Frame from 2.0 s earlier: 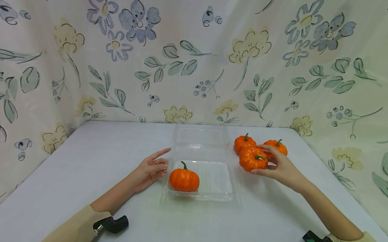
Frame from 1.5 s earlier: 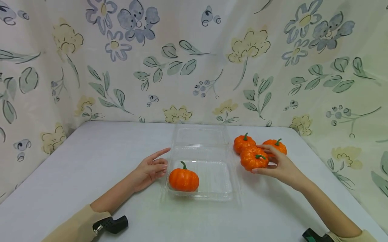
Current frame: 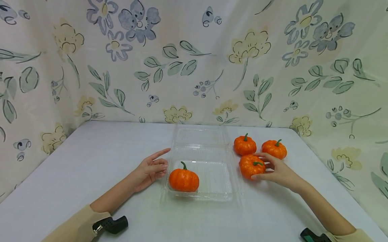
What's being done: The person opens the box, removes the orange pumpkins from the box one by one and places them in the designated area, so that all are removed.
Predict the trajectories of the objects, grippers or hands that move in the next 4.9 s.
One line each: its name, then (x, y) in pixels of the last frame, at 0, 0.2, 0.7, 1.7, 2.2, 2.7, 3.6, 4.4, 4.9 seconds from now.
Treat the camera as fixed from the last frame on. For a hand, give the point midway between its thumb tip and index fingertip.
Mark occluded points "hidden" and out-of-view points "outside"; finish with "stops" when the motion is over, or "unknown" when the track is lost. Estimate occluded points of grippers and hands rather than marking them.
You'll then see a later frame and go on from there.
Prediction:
right hand: (253, 166) (254, 167) (254, 167) (258, 166) (261, 163) (262, 160) (249, 154) (233, 153) (226, 153)

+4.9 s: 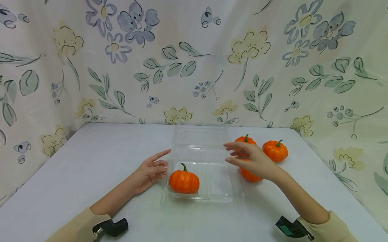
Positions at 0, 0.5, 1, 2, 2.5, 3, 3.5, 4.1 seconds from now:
right hand: (226, 154) (216, 156) (204, 160) (186, 170) (183, 174) (182, 177) (182, 176) (183, 173)

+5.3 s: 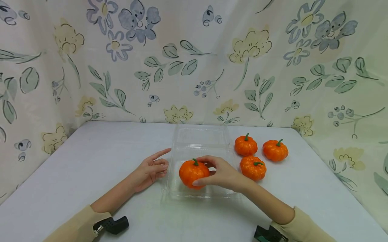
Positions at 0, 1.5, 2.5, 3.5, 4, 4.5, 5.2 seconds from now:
small orange pumpkin: (195, 174) (205, 174) (216, 172) (229, 169) (237, 169) (242, 168) (249, 169)
right hand: (194, 172) (205, 171) (217, 170) (230, 167) (238, 166) (244, 166) (251, 166)

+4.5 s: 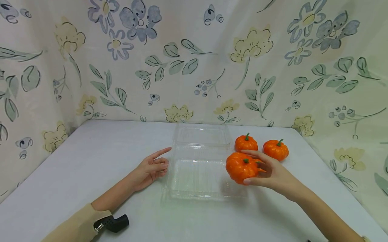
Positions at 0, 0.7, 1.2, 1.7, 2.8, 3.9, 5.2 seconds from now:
small orange pumpkin: (242, 168) (249, 168) (255, 169) (262, 170) (271, 168) (279, 163) (283, 164)
right hand: (244, 165) (251, 166) (257, 166) (263, 166) (272, 165) (282, 160) (286, 161)

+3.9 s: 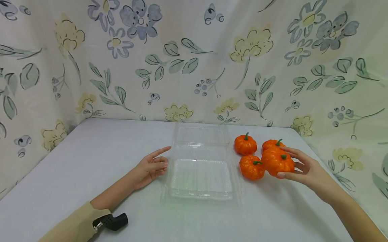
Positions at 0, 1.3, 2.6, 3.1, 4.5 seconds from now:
small orange pumpkin: (278, 163) (283, 163) (283, 170) stops
right hand: (281, 160) (285, 161) (286, 168) stops

